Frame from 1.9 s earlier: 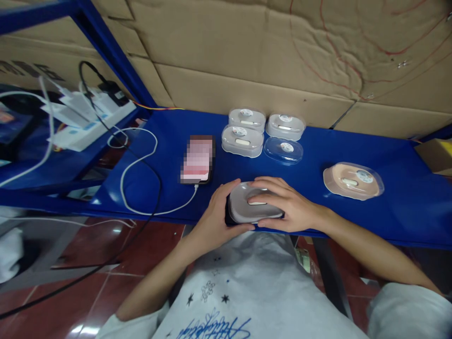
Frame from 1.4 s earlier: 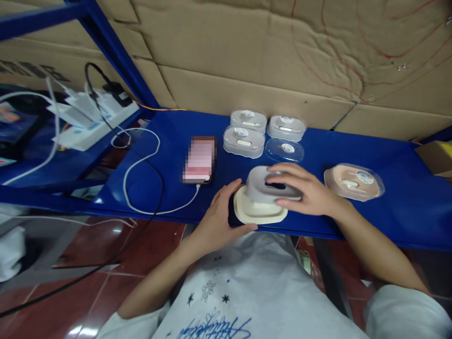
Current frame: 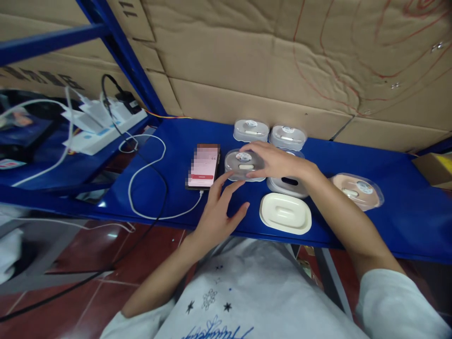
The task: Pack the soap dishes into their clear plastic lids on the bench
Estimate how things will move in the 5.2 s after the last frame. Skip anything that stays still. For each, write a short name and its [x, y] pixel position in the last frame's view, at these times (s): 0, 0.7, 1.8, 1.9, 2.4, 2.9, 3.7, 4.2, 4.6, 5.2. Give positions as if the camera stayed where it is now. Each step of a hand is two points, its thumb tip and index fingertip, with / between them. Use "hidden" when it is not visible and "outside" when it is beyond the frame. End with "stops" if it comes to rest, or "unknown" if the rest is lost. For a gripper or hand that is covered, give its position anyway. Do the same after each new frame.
grey slotted soap dish tray: [287, 185] [287, 185] [287, 185] [287, 185] [287, 185] [287, 185] [294, 180] [290, 204] [293, 208] [303, 202]
cream soap dish base: [285, 213] [285, 213] [285, 213] [285, 213] [285, 213] [285, 213] [290, 216] [287, 225] [282, 227] [299, 205]
grey slotted soap dish tray: [244, 167] [243, 176] [244, 192] [244, 192] [245, 169] [240, 174] [246, 173] stops
cream soap dish base: [246, 167] [243, 176] [246, 191] [247, 190] [237, 202] [236, 213] [225, 200] stops
clear plastic lid with sticker: [244, 161] [247, 150] [251, 150] stops
left hand: [245, 202]/[246, 182] [244, 202]/[250, 188] [248, 216]/[218, 167] [248, 216]/[219, 167] [238, 220]/[220, 174] [220, 230]/[237, 222] [266, 230]/[276, 226] [268, 231]/[276, 234] [274, 232]/[287, 199] [286, 228]/[272, 174]
right hand: [247, 177]/[238, 153] [245, 160]/[245, 145] [257, 211]/[226, 181] [257, 209]/[231, 183] [248, 184]/[240, 163] [243, 191]/[235, 165] [293, 194]/[287, 187] [292, 227]/[282, 216] [286, 235]/[276, 218] [293, 231]/[293, 217]

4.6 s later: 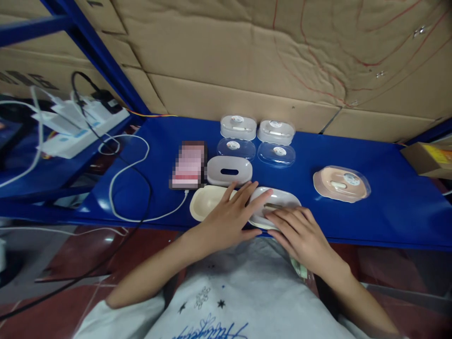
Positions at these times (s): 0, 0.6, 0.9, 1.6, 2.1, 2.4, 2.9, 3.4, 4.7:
grey slotted soap dish tray: [275, 204] [279, 198] [262, 191] [253, 180] [252, 184] [254, 186] [254, 188] [252, 189] [241, 202]
cream soap dish base: [267, 223] [279, 201] [262, 193] [252, 182] [252, 184] [254, 186] [254, 188] [253, 188] [248, 199]
clear plastic lid with sticker: [276, 153] [276, 153] [276, 153] [276, 153] [276, 153] [275, 156] [273, 158] [255, 183] [255, 201]
left hand: [261, 229]/[272, 195] [267, 224]/[253, 170] [239, 187]/[249, 179] [223, 175]/[235, 165] [231, 183]/[237, 169] [233, 185]/[237, 169] [232, 186]/[237, 168] [233, 185]/[242, 169] [251, 228]/[238, 176]
right hand: [273, 231]/[262, 215] [279, 227]/[275, 213] [268, 218]/[254, 204] [276, 169]/[276, 151] [270, 179]/[264, 162] [277, 166]/[280, 149] [280, 165]/[279, 150] [258, 211]/[259, 168] [260, 223]/[262, 179]

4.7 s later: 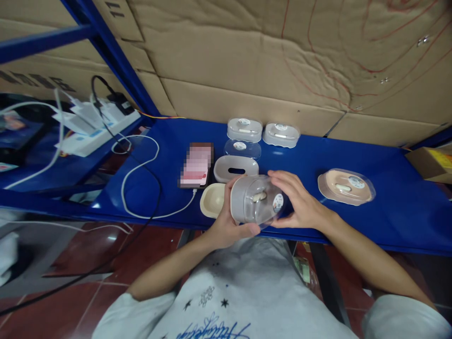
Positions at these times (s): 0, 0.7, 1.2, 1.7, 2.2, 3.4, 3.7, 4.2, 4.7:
grey slotted soap dish tray: [251, 200] [253, 209] [252, 203] [256, 193] [258, 189] [281, 167] [283, 169] [294, 162] [313, 160]
cream soap dish base: [257, 198] [258, 206] [258, 200] [257, 193] [257, 188] [284, 168] [284, 170] [297, 166] [312, 161]
clear plastic lid with sticker: [263, 200] [269, 209] [266, 203] [258, 187] [260, 183] [283, 162] [284, 165] [296, 159] [315, 157]
cream soap dish base: [215, 201] [215, 201] [215, 201] [215, 201] [215, 201] [215, 201] [231, 202] [237, 209] [244, 212]
left hand: [260, 225]/[246, 176] [260, 257]/[249, 185] [261, 247]/[247, 179] [238, 186]/[245, 175] [229, 175]/[249, 172] [244, 215]/[249, 185] [236, 220]/[243, 199] [235, 230]/[247, 204] [240, 230]/[247, 198]
right hand: [266, 222]/[270, 179] [270, 231]/[266, 181] [262, 232]/[268, 193] [260, 223]/[265, 193] [265, 228]/[267, 179] [295, 177]/[289, 156] [292, 180]/[290, 161] [280, 178]/[278, 162] [255, 234]/[244, 201]

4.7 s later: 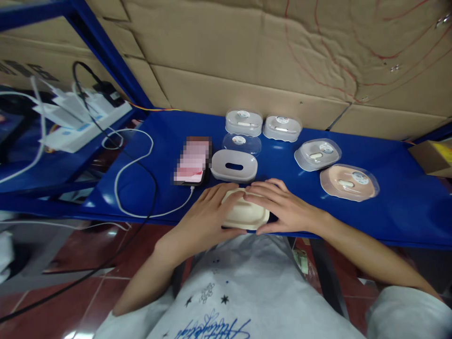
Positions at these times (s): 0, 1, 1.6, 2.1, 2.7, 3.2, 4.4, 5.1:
grey slotted soap dish tray: [234, 166] [234, 169] [256, 185] [259, 197] [261, 194] [258, 187] [298, 156] [299, 157]
cream soap dish base: [244, 210] [264, 210] [265, 204] [262, 210] [261, 193] [255, 188] hidden [299, 157]
clear plastic lid with sticker: [242, 143] [242, 143] [242, 143] [242, 143] [242, 143] [242, 143] [244, 145] [247, 183]
left hand: [240, 228]/[247, 196] [232, 183]/[239, 174] [254, 208]/[259, 191] [252, 215]/[260, 190] [240, 201]/[251, 187] [243, 199]/[256, 192] [252, 184]/[252, 156] [248, 199]/[252, 173]
right hand: [256, 232]/[244, 198] [276, 229]/[268, 200] [265, 217]/[271, 162] [266, 221]/[265, 173] [275, 198]/[276, 191] [262, 209]/[251, 193] [288, 171]/[290, 151] [274, 183]/[261, 174]

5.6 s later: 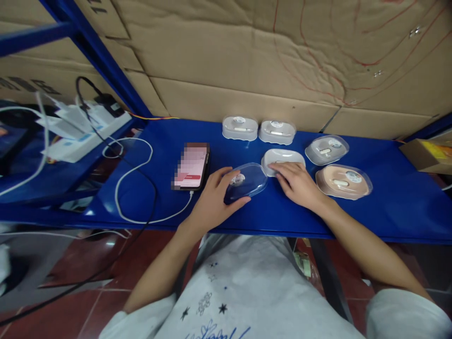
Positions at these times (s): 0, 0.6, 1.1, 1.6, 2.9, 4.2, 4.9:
grey slotted soap dish tray: [282, 162] [250, 187] [249, 186] [250, 187] [316, 142] stops
cream soap dish base: [273, 171] [250, 186] [250, 185] [250, 186] [315, 142] stops
clear plastic lid with sticker: [246, 180] [249, 181] [249, 182] [250, 183] [317, 138] stops
grey slotted soap dish tray: [277, 133] [277, 133] [277, 133] [277, 133] [272, 133] [257, 189] [247, 186]
cream soap dish base: [277, 133] [277, 133] [277, 133] [277, 133] [273, 133] [257, 189] [248, 203]
clear plastic lid with sticker: [278, 128] [278, 128] [278, 128] [278, 128] [274, 128] [276, 147] [280, 135]
left hand: [246, 197]/[241, 173] [250, 201]/[248, 175] [250, 202]/[244, 171] [249, 204]/[246, 173] [246, 201]/[249, 181] [246, 203]/[248, 188] [246, 200]/[236, 175]
right hand: [279, 175]/[269, 166] [273, 177]/[266, 163] [263, 200]/[259, 168] [265, 200]/[260, 170] [279, 146]/[283, 127] [272, 159]/[272, 145] [249, 207]/[245, 189]

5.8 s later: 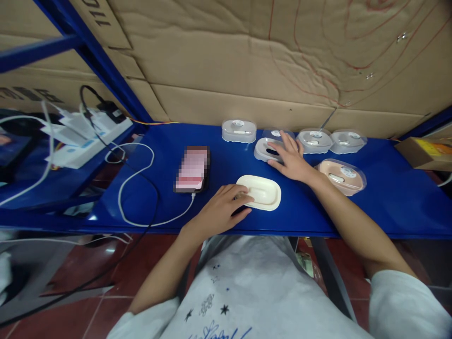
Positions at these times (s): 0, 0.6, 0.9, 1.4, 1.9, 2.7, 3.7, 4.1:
cream soap dish base: [259, 193] [264, 176] [275, 178] stops
grey slotted soap dish tray: [239, 132] [239, 132] [239, 132] [239, 141] [232, 161] [235, 165] [236, 157] [236, 156]
cream soap dish base: [239, 132] [239, 132] [239, 132] [240, 142] [232, 161] [236, 165] [246, 192] [242, 189]
clear plastic lid with sticker: [239, 127] [239, 127] [239, 127] [238, 136] [241, 134] [245, 137] stops
left hand: [248, 209]/[254, 201] [247, 204]/[254, 196] [247, 203]/[253, 196] [245, 201]/[251, 194] [244, 198]/[249, 180] [235, 187]/[238, 180] [246, 210]/[246, 184] [248, 206]/[235, 177]
right hand: [268, 162]/[266, 148] [263, 176]/[251, 161] [272, 177]/[257, 164] [240, 150]/[237, 133] [240, 143]/[237, 130] [236, 176]/[231, 153] [242, 171]/[233, 161] [243, 191]/[233, 173]

